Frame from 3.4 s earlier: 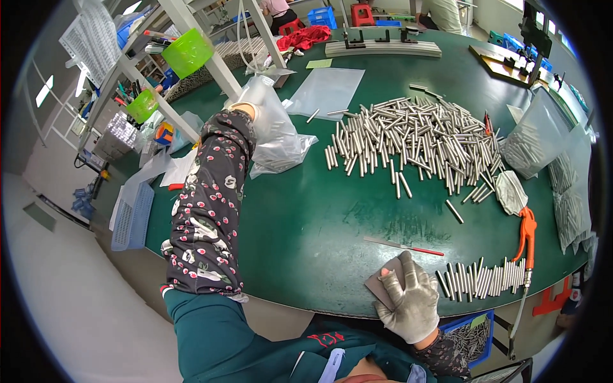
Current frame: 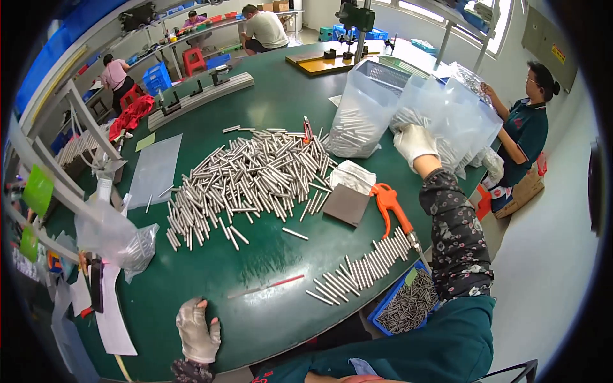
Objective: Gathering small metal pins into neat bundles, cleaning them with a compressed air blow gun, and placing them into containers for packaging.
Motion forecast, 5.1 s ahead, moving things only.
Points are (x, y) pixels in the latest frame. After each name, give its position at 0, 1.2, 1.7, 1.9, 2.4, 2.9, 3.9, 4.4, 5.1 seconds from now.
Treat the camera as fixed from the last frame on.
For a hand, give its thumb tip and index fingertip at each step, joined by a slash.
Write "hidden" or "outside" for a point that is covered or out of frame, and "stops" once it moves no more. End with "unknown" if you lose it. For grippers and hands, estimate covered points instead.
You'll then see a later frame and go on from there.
light blue plastic basket: (381, 79) (386, 76) (277, 93) (266, 95) (270, 104) stops
left hand: (214, 323)/(201, 305) (216, 341)/(208, 331) (224, 339)/(212, 323) (226, 340)/(213, 320) (229, 338)/(217, 317) (230, 344)/(218, 325) (212, 359)/(201, 343) (197, 357)/(195, 340) (213, 363)/(200, 342)
right hand: (398, 131)/(395, 130) (391, 87)/(390, 88) (296, 119)/(292, 113) (284, 114)/(279, 111) (295, 119)/(267, 107) (279, 124)/(264, 105) (407, 93)/(410, 83) (398, 94)/(407, 78) (401, 90)/(403, 86)

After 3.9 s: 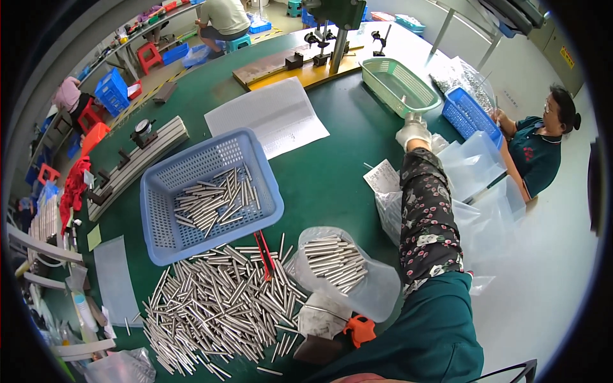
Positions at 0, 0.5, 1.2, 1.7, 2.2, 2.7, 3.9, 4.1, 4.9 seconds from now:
light green plastic basket: (399, 87) (399, 87) (407, 96) (333, 165) hidden hidden (389, 218) stops
bundle of metal pins: (349, 373) (349, 373) (349, 373) (349, 373) (349, 373) (349, 373) (332, 377) (337, 376) (342, 367)
left hand: outside outside outside outside outside outside outside/(343, 375) (322, 381)/(347, 371) (322, 374)/(356, 364)
right hand: (409, 131)/(413, 111) (396, 130)/(409, 103) (400, 120)/(403, 113) (338, 214)/(336, 203) (384, 346)/(384, 340) (391, 350)/(391, 344) (349, 355)/(355, 350) (358, 360)/(356, 352) (371, 343)/(371, 324)

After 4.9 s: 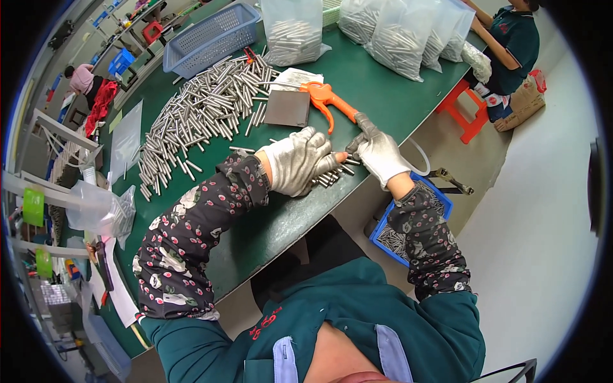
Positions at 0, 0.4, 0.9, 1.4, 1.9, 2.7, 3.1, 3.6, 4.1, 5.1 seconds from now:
bundle of metal pins: (331, 169) (334, 161) (340, 158) (277, 43) outside hidden hidden hidden hidden hidden
small bunch of metal pins: hidden hidden hidden (276, 173) (276, 173) (276, 173) (265, 172) (271, 166) (292, 174) (292, 164)
left hand: (309, 179)/(344, 150) (319, 169)/(326, 151) (324, 160)/(331, 149) (281, 65)/(288, 39) (292, 8)/(289, 1) (201, 85)/(201, 58) (204, 242)/(198, 230) (210, 239)/(204, 229) (207, 238)/(203, 228) (251, 170)/(246, 158)
right hand: (362, 140)/(357, 118) (365, 145)/(357, 120) (366, 143)/(360, 119) (333, 169)/(335, 149) (331, 186)/(324, 167) (343, 162)/(329, 146) (274, 183)/(270, 143) (274, 166)/(266, 158) (287, 127)/(277, 120) (300, 175)/(303, 157)

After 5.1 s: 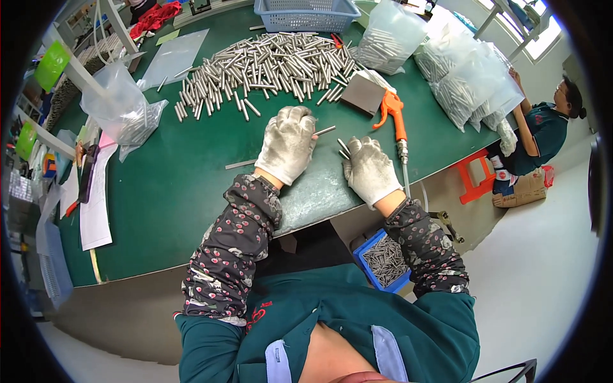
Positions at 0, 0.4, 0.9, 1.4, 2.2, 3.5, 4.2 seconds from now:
small bunch of metal pins: (345, 149) (347, 146) (326, 130) (447, 35) hidden hidden hidden
left hand: (308, 137)/(309, 125) (303, 138)/(302, 126) (317, 145)/(311, 131) (310, 164)/(312, 152) (283, 140)/(285, 133) (210, 157)/(206, 151) (211, 162)/(206, 158)
right hand: (347, 162)/(355, 147) (355, 154)/(357, 145) (317, 140)/(317, 133) (442, 27)/(440, 30) (467, 41)/(453, 33) (307, 23)/(305, 13) (294, 35)/(296, 28)

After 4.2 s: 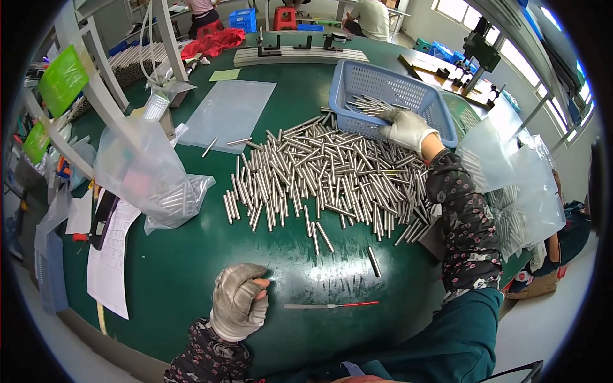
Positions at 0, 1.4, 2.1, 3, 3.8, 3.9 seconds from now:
bundle of metal pins: (374, 106) hidden hidden (391, 95) (279, 291) (279, 292)
left hand: (265, 291)/(261, 287) (271, 294)/(264, 291) (274, 294)/(269, 291) (270, 292)/(271, 285) (296, 297)/(288, 280) (296, 300)/(289, 283)
right hand: (380, 132)/(380, 118) (386, 131)/(378, 119) (391, 128)/(392, 123) (391, 108)/(393, 103) (263, 305)/(268, 287) (264, 307)/(270, 289)

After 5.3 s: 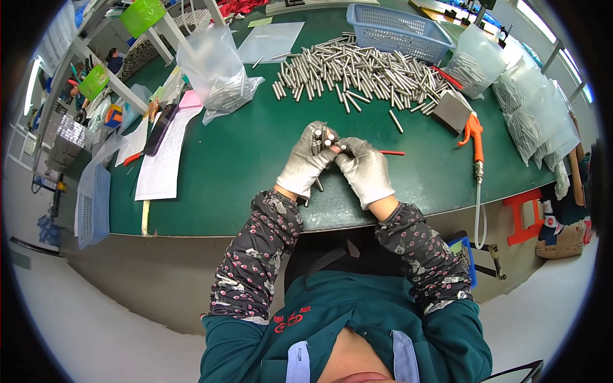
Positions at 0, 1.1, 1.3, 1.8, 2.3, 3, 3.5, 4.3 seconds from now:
bundle of metal pins: (325, 139) (293, 129) (295, 129) (321, 147) (325, 157) (326, 152) (326, 160) (324, 150)
left hand: (339, 148)/(330, 136) (307, 125)/(297, 120) (312, 128)/(299, 113) (335, 157)/(327, 136) (349, 169)/(324, 116) (343, 171)/(309, 112) (341, 172)/(320, 117) (340, 168)/(316, 113)
right hand: (337, 154)/(340, 145) (311, 185)/(324, 187) (324, 178)/(333, 179) (337, 153)/(334, 141) (340, 160)/(332, 140) (337, 158)/(337, 141) (333, 167)/(332, 149) (342, 154)/(339, 140)

